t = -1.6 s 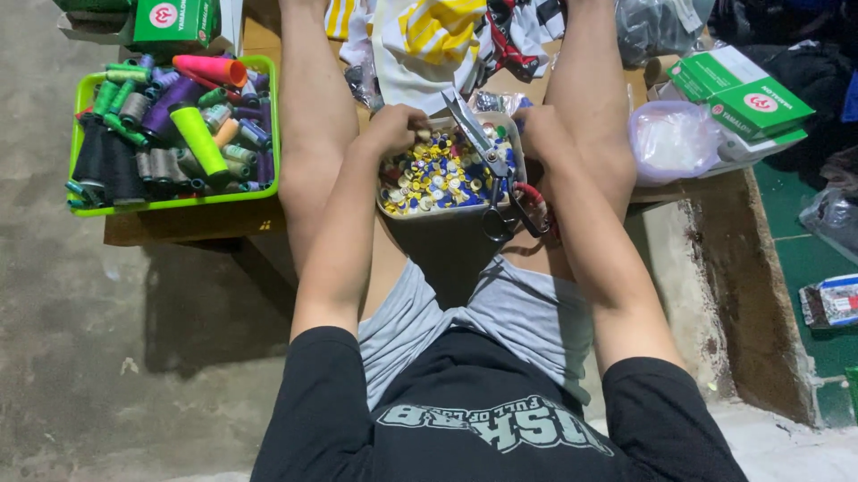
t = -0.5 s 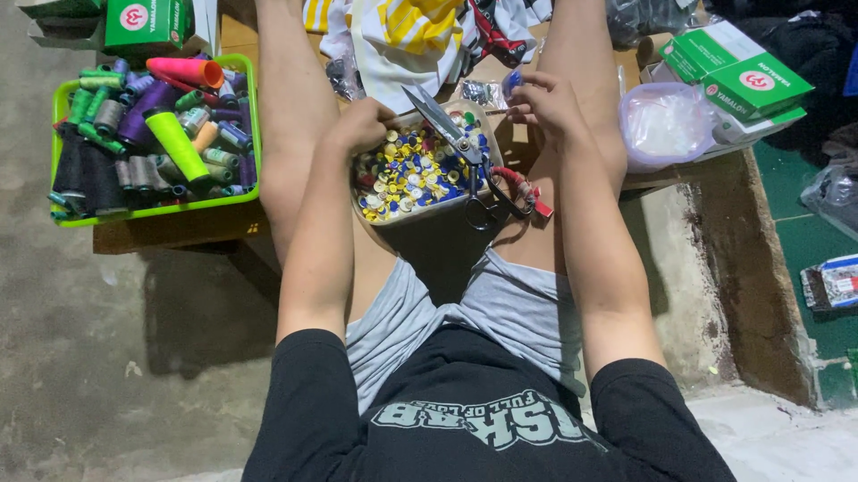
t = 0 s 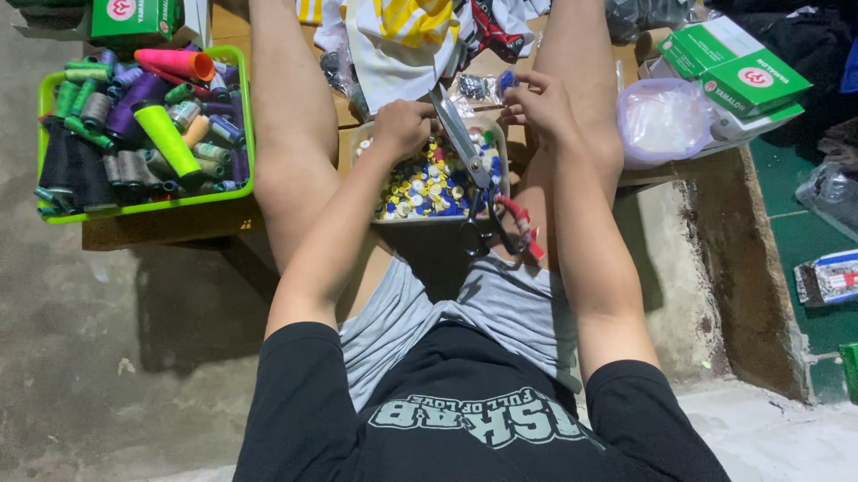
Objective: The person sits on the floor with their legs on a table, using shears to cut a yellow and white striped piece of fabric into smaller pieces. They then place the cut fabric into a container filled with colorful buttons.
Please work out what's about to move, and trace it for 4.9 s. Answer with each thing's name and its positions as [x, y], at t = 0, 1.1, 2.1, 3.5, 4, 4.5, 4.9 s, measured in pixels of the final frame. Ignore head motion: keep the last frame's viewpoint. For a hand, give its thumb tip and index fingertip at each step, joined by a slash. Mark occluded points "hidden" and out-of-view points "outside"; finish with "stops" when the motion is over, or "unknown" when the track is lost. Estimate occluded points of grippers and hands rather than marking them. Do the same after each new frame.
plastic tub of colorful buttons: [432, 174] [448, 192] stops
small bag of blue buttons: [507, 83] [512, 65] [473, 105] [471, 104] [475, 109] [475, 105] [484, 104]
left hand: [424, 120]/[441, 114] [448, 127]/[448, 111] [447, 109]/[447, 75] [445, 90]/[448, 81] [450, 88]/[453, 90] [452, 87]/[446, 79] [451, 88]/[445, 74]
right hand: [505, 96]/[503, 77] [510, 74]/[510, 56] [477, 89]/[476, 92] [490, 84]/[481, 97] [491, 87]/[484, 96] [483, 86]/[482, 90] [444, 140]/[486, 164]

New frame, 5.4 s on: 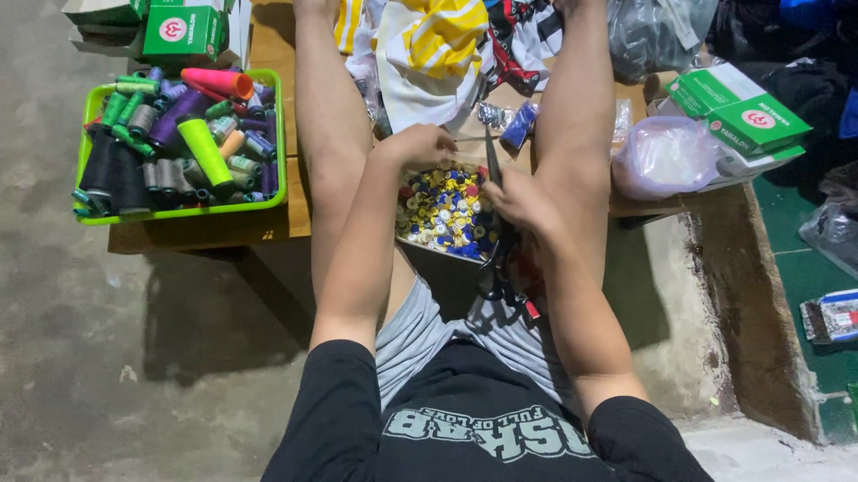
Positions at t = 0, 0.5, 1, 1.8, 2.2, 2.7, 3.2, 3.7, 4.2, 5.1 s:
plastic tub of colorful buttons: [450, 210] [456, 189] [458, 179] [458, 172] stops
large black-handled shears: [500, 214] [533, 194] [523, 176] [514, 73] [500, 115] [485, 102] [462, 49] stops
small bag of blue buttons: [519, 126] [519, 126] [519, 126] [519, 126] [519, 126] [519, 126] [519, 107] [513, 103] [515, 84] [506, 82]
left hand: [453, 153]/[457, 150] [441, 138]/[443, 144] [443, 128]/[441, 120] [471, 169]/[463, 174] [478, 183]/[478, 176] [448, 138]/[448, 135] [435, 104]/[430, 102] [438, 119]/[436, 117] [434, 115]/[432, 112] [437, 113]/[435, 110]
right hand: [477, 186]/[491, 192] [522, 139]/[528, 152] [509, 130]/[513, 143] [489, 67]/[490, 32] outside [496, 106]/[508, 88] [529, 108]/[528, 90] [518, 112]/[524, 97] [522, 95]/[528, 76] [511, 87]/[510, 81]

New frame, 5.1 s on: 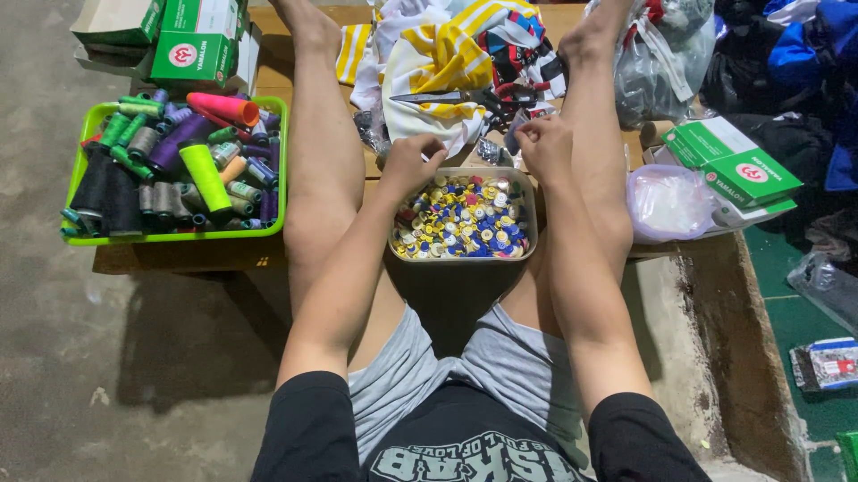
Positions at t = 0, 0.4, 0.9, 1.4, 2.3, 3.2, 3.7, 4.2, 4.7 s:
small bag of blue buttons: [516, 133] [514, 126] [485, 144] stops
small empty clear plastic bag: hidden hidden hidden [467, 150] [462, 203] [466, 199] [469, 197] [464, 194] [466, 209]
left hand: [446, 154]/[444, 151] [445, 149]/[444, 150] [446, 144]/[445, 148] [468, 148]/[468, 144] [465, 213]/[465, 198] [466, 199]/[460, 202] [452, 191]/[451, 185] [439, 189]/[441, 173] [477, 221]/[482, 178]
right hand: [517, 133]/[517, 127] [523, 121]/[525, 117] [491, 123]/[490, 120] [472, 144]/[478, 144] [463, 204]/[458, 201] [478, 197]/[479, 189] [486, 201]/[497, 184] [490, 196]/[488, 186] [484, 206]/[473, 200]

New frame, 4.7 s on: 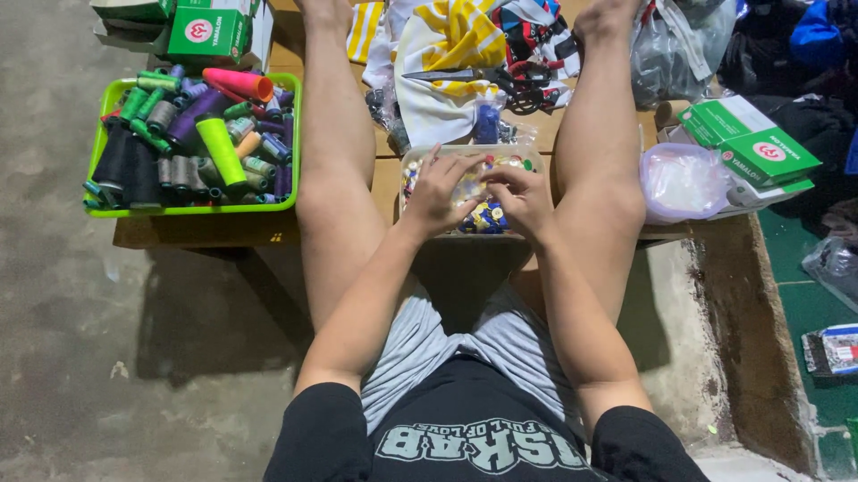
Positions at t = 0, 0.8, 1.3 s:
left hand: [483, 197]/[488, 153] [487, 198]/[480, 161] [490, 198]/[482, 172]

